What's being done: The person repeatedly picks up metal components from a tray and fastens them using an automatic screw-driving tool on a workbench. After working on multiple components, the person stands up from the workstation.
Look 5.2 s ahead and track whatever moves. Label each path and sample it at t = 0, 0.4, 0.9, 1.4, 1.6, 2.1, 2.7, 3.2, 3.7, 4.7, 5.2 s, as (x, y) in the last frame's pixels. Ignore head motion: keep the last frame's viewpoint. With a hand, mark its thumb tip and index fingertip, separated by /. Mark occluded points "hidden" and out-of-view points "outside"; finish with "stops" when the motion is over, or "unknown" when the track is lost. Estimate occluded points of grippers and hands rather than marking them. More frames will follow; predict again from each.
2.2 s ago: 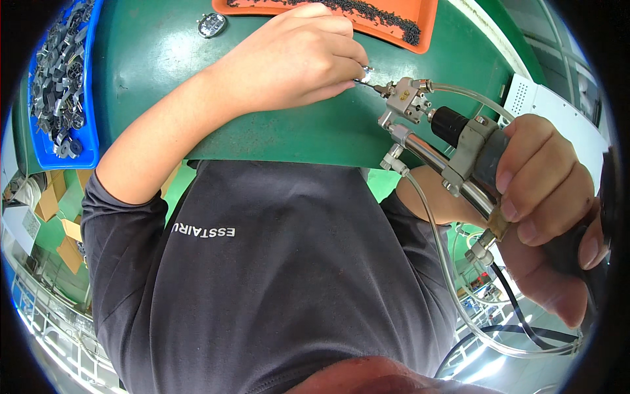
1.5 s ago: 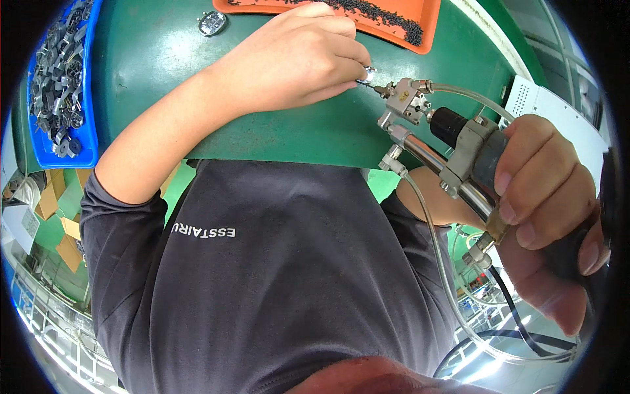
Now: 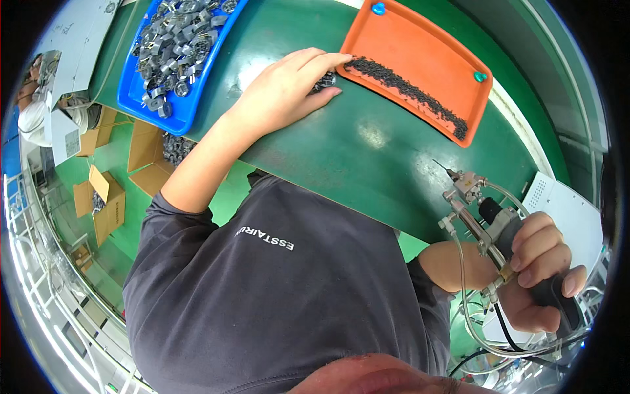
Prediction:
pneumatic auto-feed screwdriver: (504, 229) (513, 236) (512, 236) (519, 224) (509, 226) (495, 214) (490, 196) (511, 231) (488, 220) (478, 221) (471, 214)
small round metal component: hidden (459, 2) outside (439, 148) (423, 164) (422, 156) stops
left hand: (334, 94)/(348, 57) (208, 13)/outside (420, 8)/(419, 2) (419, 141)/(428, 134) (408, 169)/(415, 161) (410, 162)/(416, 153) (409, 162)/(414, 154) (408, 159)/(416, 152) (409, 158)/(417, 151) (409, 160)/(417, 152) (406, 159)/(410, 153)
right hand: (538, 346)/(566, 290) (532, 338)/(561, 283) (545, 311)/(563, 266) (546, 348)/(575, 291) (537, 350)/(565, 294) (522, 356)/(548, 292) (569, 254)/(556, 211) (549, 350)/(563, 303) (525, 352)/(544, 287) (494, 367)/(523, 302) (527, 310)/(531, 255)

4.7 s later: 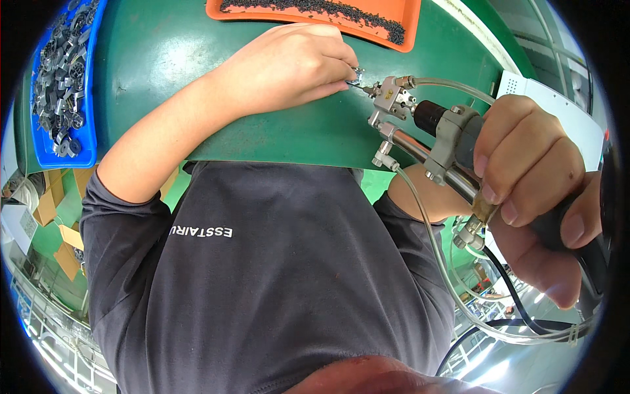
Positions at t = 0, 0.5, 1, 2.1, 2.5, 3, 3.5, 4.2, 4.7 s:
pneumatic auto-feed screwdriver: (457, 138) (447, 132) (513, 141) (511, 142) (488, 136) (487, 157) (482, 160) (480, 160) (475, 123)
right hand: (518, 343)/(554, 266) (564, 287)/(564, 193) (563, 275)/(589, 215) (574, 287)/(602, 229) (557, 297)/(586, 231) (524, 351)/(568, 290) (534, 339)/(558, 300) (525, 378)/(568, 276) (560, 305)/(576, 230)

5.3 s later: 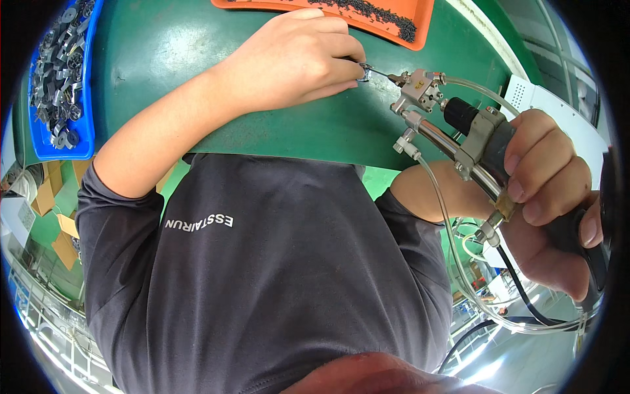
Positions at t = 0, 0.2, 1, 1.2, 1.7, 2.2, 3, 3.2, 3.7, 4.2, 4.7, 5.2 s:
pneumatic auto-feed screwdriver: (486, 136) (486, 124) (515, 151) (504, 146) (473, 142) (473, 187) (506, 171) (507, 152) (503, 161) (503, 162) (506, 164) (504, 173)
small round metal component: (362, 72) (363, 71) (363, 71) (364, 72) (361, 72) (367, 86) hidden hidden hidden hidden hidden hidden
small round metal component: hidden hidden hidden hidden hidden hidden hidden hidden outside (345, 96) stops
left hand: (346, 82)/(355, 72) (351, 80)/(359, 70) (346, 80)/(357, 68) (347, 80)/(358, 68) (345, 80)/(355, 67) (352, 89)/(344, 87) unknown
right hand: (592, 233)/(583, 157) (593, 209)/(576, 138) (588, 290)/(598, 239) (576, 301)/(589, 244) (544, 325)/(563, 253) (532, 283)/(555, 217) (552, 283)/(569, 235) (554, 290)/(578, 235) (557, 300)/(581, 256) (545, 324)/(574, 270) (533, 332)/(571, 274) (544, 333)/(572, 285)

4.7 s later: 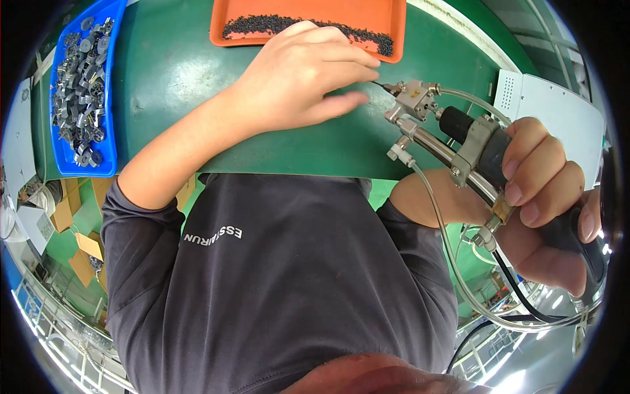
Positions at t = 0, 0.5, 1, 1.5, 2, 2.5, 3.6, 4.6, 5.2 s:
pneumatic auto-feed screwdriver: (481, 144) (485, 155) (486, 145) (492, 150) (489, 146) (462, 136) (493, 157) (440, 141) (470, 194)
small round metal component: (332, 109) (332, 109) (336, 109) (348, 97) (350, 99) (348, 98) (350, 99) (349, 97) (340, 88)
left hand: (359, 90)/(370, 76) (350, 80)/(357, 72) (330, 96)/(338, 89) (331, 106)/(338, 97) (337, 110)/(340, 99) (343, 107)/(345, 95) (331, 109)/(341, 98) (338, 106)/(344, 96) (319, 100)/(320, 93)
right hand: (542, 319)/(573, 241) (556, 320)/(576, 254) (580, 284)/(587, 207) (579, 293)/(592, 216) (580, 283)/(589, 216) (559, 300)/(558, 220) (583, 296)/(599, 230) (548, 303)/(547, 210) (539, 295)/(555, 231)

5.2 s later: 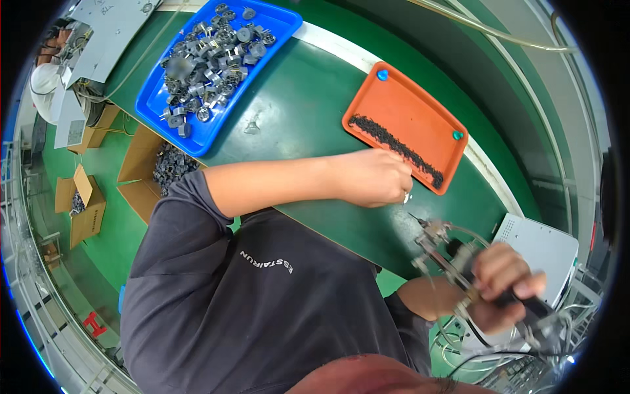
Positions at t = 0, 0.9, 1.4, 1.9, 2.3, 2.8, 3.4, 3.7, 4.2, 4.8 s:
pneumatic auto-feed screwdriver: (474, 268) (480, 245) (481, 247) (473, 240) (470, 241) (466, 228) (485, 253) (471, 245) (462, 240) (468, 260)
left hand: (389, 198)/(391, 193) (308, 1)/outside (398, 207)/(402, 200) (401, 206)/(408, 201) (400, 206)/(407, 201) (401, 206)/(406, 199) (400, 206)/(409, 201) (400, 204)/(409, 199) (400, 205)/(407, 200) (398, 207)/(398, 202)
right hand: (511, 322)/(519, 289) (524, 321)/(536, 278) (522, 335)/(530, 284) (518, 330)/(520, 281) (526, 303)/(523, 266) (523, 289)/(517, 243) (531, 330)/(531, 291) (525, 327)/(523, 276) (505, 331)/(508, 273) (510, 321)/(520, 288)

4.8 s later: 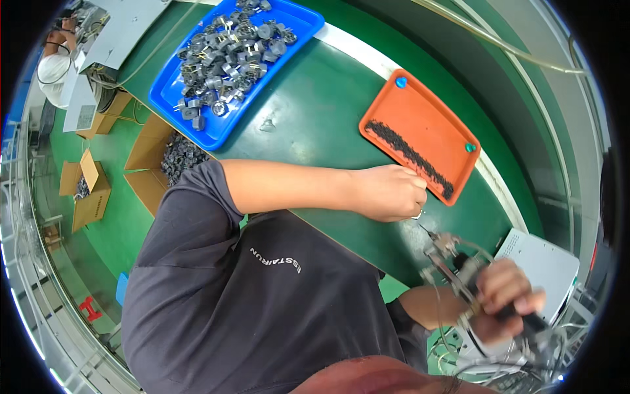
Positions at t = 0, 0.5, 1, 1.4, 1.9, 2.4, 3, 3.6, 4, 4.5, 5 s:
pneumatic auto-feed screwdriver: (472, 274) (488, 265) (493, 260) (494, 262) (484, 262) (477, 249) (473, 234) (488, 257) (479, 257) (467, 251) (464, 238)
small round metal component: hidden outside (336, 51) (380, 122) (418, 209) (418, 208) (416, 206) (417, 208) (417, 209) (416, 210) (412, 210)
left hand: (407, 216)/(407, 211) (272, 20)/(271, 14) outside outside (404, 215)/(412, 210) (406, 211)/(413, 206) (403, 209)/(411, 205) (400, 211)/(412, 207) (403, 212)/(411, 207) (403, 213)/(411, 206) (397, 208)/(403, 206)
right hand: (508, 335)/(520, 304) (513, 335)/(525, 303) (521, 320)/(531, 290) (524, 337)/(541, 297) (528, 340)/(536, 295) (516, 341)/(524, 285) (544, 276)/(529, 245) (543, 320)/(543, 282) (524, 336)/(527, 290) (510, 340)/(514, 292) (503, 262)/(500, 250)

